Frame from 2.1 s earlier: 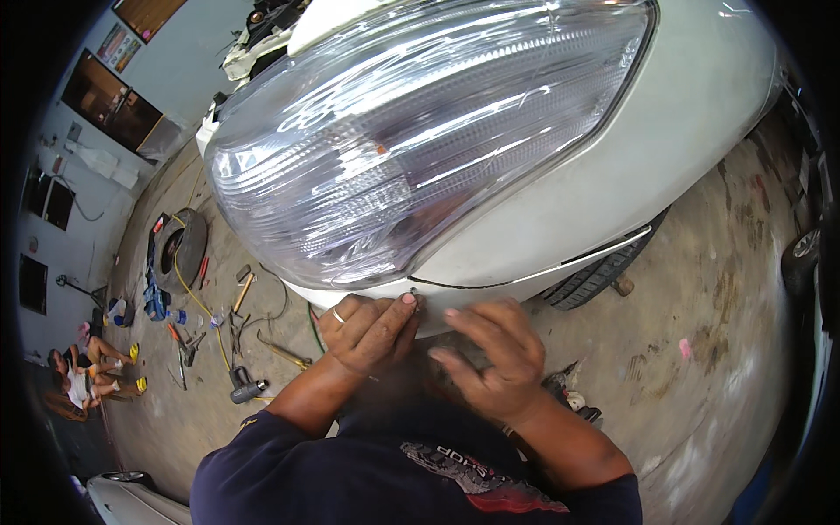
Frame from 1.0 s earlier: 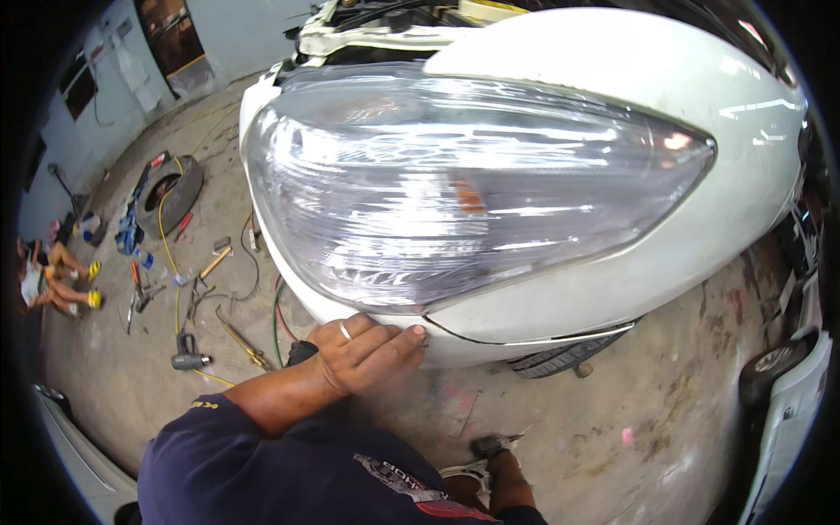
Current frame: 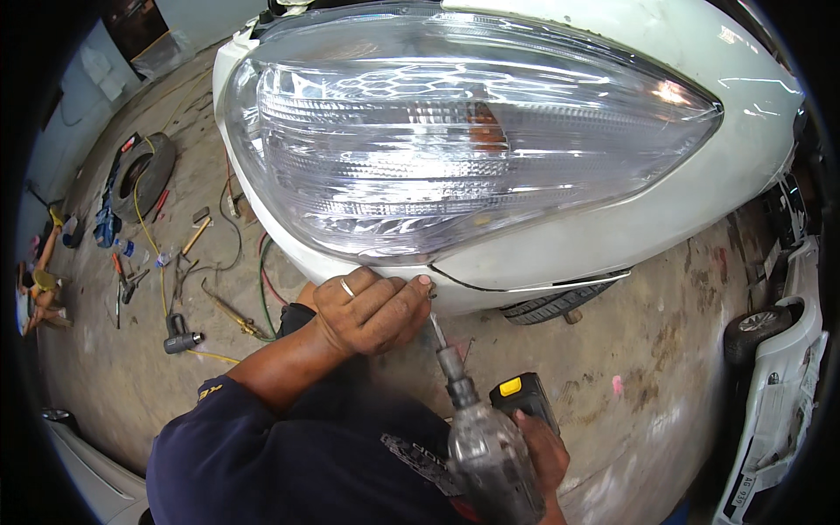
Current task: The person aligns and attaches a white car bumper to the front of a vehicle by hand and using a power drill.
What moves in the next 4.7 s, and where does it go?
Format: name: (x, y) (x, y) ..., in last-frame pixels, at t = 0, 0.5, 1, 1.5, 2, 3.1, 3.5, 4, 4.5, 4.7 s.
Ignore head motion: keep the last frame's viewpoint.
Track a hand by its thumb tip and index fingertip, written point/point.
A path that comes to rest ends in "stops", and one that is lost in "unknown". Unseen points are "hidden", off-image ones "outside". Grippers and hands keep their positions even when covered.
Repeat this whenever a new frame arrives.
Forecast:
cordless power drill: (492, 446) (498, 442) (476, 446) (466, 447) (466, 443) (463, 442) (459, 441) (472, 453) (533, 410) (562, 402)
white car bumper: (453, 297) (451, 292) (448, 284) (418, 259) (414, 257) hidden hidden (460, 296) (461, 333) (461, 333)
small dark screw: (432, 297) (436, 298) (431, 304) (430, 305) (429, 279) hidden hidden (429, 281) stops
left hand: (413, 287)/(422, 277) (415, 288)/(426, 277) (420, 293)/(425, 281) (420, 293)/(423, 283) (421, 308)/(415, 303) (406, 320)/(412, 324) (398, 328)/(402, 329) (409, 302)/(408, 303) (464, 423)/(470, 418) (520, 418)/(522, 401)
right hand: (487, 446)/(510, 411) (496, 425)/(504, 398) (468, 439)/(499, 391) (458, 451)/(482, 398) (464, 446)/(484, 383) (459, 439)/(477, 377) (460, 436)/(481, 371) (462, 440)/(489, 396) (503, 419)/(517, 400) (527, 410)/(548, 387)

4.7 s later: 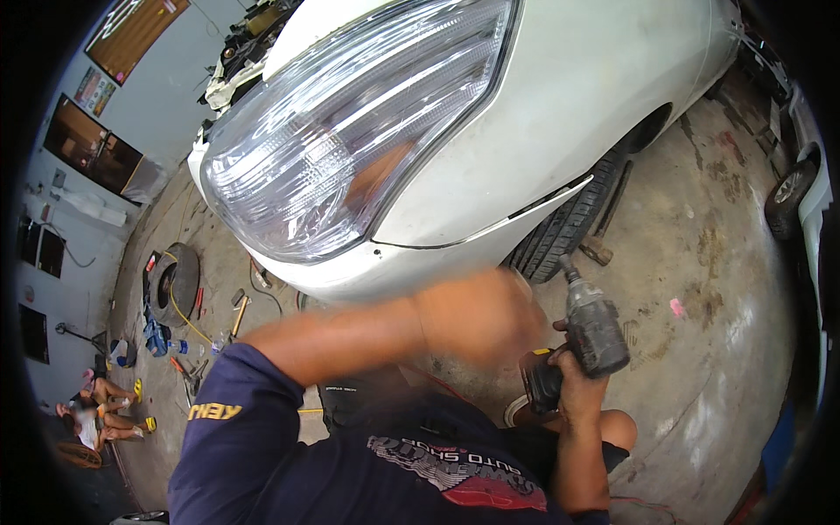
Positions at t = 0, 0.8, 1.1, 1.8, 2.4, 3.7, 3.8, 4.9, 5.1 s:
cordless power drill: (591, 335) (595, 341) (574, 365) (581, 375) stops
white car bumper: (381, 272) (381, 272) (381, 272) (381, 272) (362, 245) (402, 275) (406, 274) (428, 273) (421, 274)
left hand: (527, 356)/(522, 338) (399, 290)/(414, 266) (393, 1)/outside (402, 47)/outside (388, 28)/outside (395, 31)/outside (399, 31)/outside (364, 8)/outside (398, 5)/outside
right hand: (557, 354)/(571, 325) (579, 361)/(587, 339) (567, 377)/(584, 360) (463, 309)/(474, 310) (424, 266)/(430, 284) (473, 260)/(574, 217) (471, 263)/(572, 219) (547, 196)/(550, 178) (548, 196)/(552, 183)

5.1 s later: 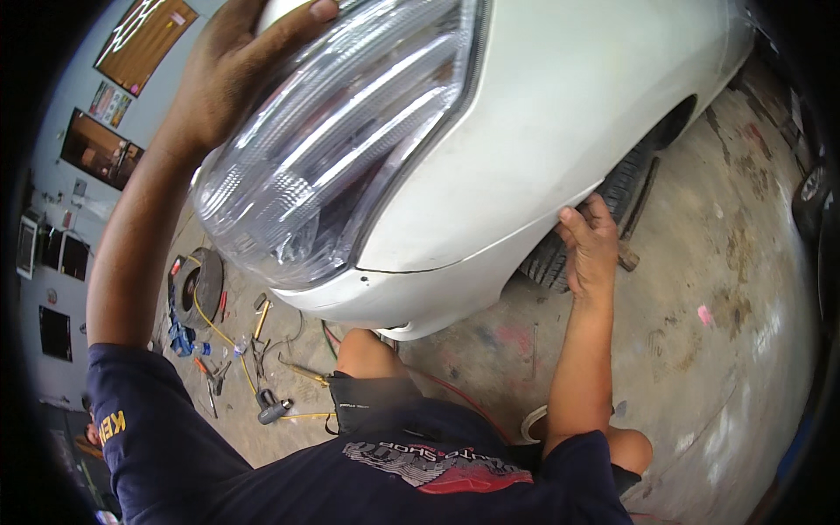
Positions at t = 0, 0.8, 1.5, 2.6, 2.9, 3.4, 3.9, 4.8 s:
white car bumper: (413, 299) (408, 300) (386, 306) (407, 299) (399, 304) (406, 299) stops
left hand: (339, 12)/outside outside (324, 308)/(283, 298) (297, 304)/(286, 306) (282, 299)/(273, 288) (284, 297)/(271, 286) stops
right hand: (561, 206)/(567, 190) (570, 210)/(572, 212) (594, 203)/(591, 190) (573, 200)/(569, 184) (575, 203)/(571, 186) (580, 201)/(575, 185) (581, 199)/(578, 178) (583, 197)/(582, 180)

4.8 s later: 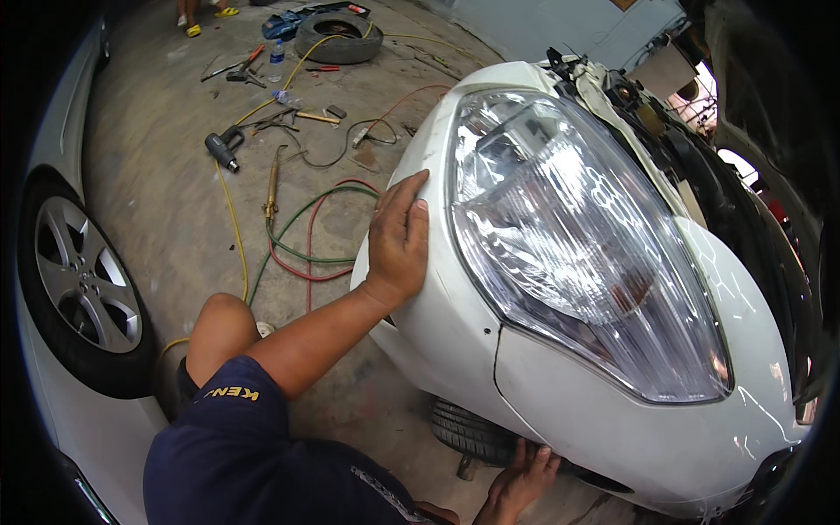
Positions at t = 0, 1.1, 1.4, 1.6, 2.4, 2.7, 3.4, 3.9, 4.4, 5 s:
white car bumper: (453, 352) (439, 338) (443, 356) (452, 367) (446, 312) (451, 319) (413, 259) (404, 238) (379, 218) (379, 220)
left hand: (419, 204)/(422, 174) (398, 187)/(404, 166) (387, 172)/(395, 148) (396, 162)/(400, 130) (734, 239)/(744, 149) (682, 119)/(736, 84) (708, 97)/(705, 40) (675, 27)/outside (629, 5)/outside outside
right hand: (550, 447)/(556, 437) (539, 447)/(553, 435) (521, 439)/(538, 428) (516, 437)/(538, 424) (431, 368)/(436, 360) (413, 377)/(434, 367) (392, 367)/(406, 355) (426, 360)/(416, 353) (410, 353)/(404, 346) (392, 347)/(400, 336)

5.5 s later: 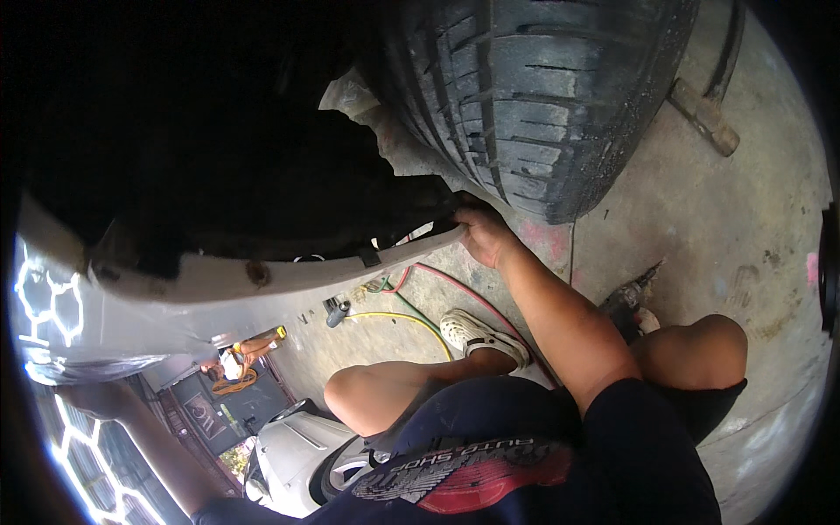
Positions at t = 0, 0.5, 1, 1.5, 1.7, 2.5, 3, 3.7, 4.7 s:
white car bumper: (243, 304) (246, 331) (258, 341) (261, 334) (267, 324) (263, 296) (248, 263) (251, 278) (270, 294)
left hand: (75, 347)/(61, 368) (86, 351)/(59, 387) (94, 355)/(65, 383) (92, 357)/(67, 386) (85, 369)/(65, 385) (82, 356)/(60, 373) (66, 343)/(62, 352) (77, 341)/(58, 355) (90, 358)/(65, 379)
right hand: (449, 212)/(444, 203) (448, 212)/(438, 203) (450, 192)/(432, 192) (442, 196)/(429, 199) (440, 193)/(428, 196) (438, 181)/(424, 188) (435, 169)/(428, 181) (430, 172)/(421, 176) (374, 243)/(377, 223)

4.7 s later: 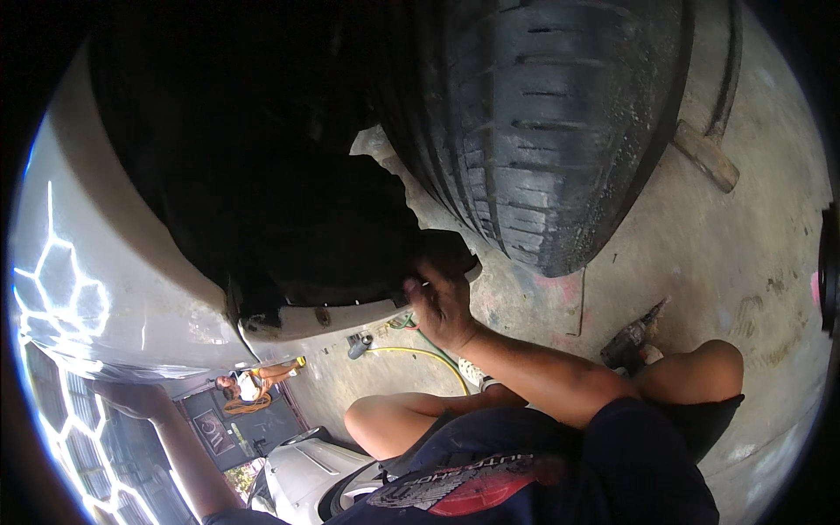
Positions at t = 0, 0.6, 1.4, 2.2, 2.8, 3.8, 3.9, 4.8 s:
white car bumper: (308, 324) (309, 335) (304, 336) (284, 326) (280, 334) (302, 367) (297, 368) (296, 383)
left hand: (119, 359)/(90, 373) (122, 362)/(89, 386) (111, 381)/(88, 383) (117, 364)/(89, 381) (104, 388)/(87, 355) (170, 366)/(117, 399) (252, 376)/(165, 411) (311, 333)/(216, 364)
right hand: (403, 286)/(405, 268) (377, 331)/(391, 294) (354, 339)/(356, 303) (303, 338)/(303, 300) (285, 343)/(287, 297) (301, 322)/(308, 186) (296, 334)/(301, 187) (361, 372)/(349, 330)

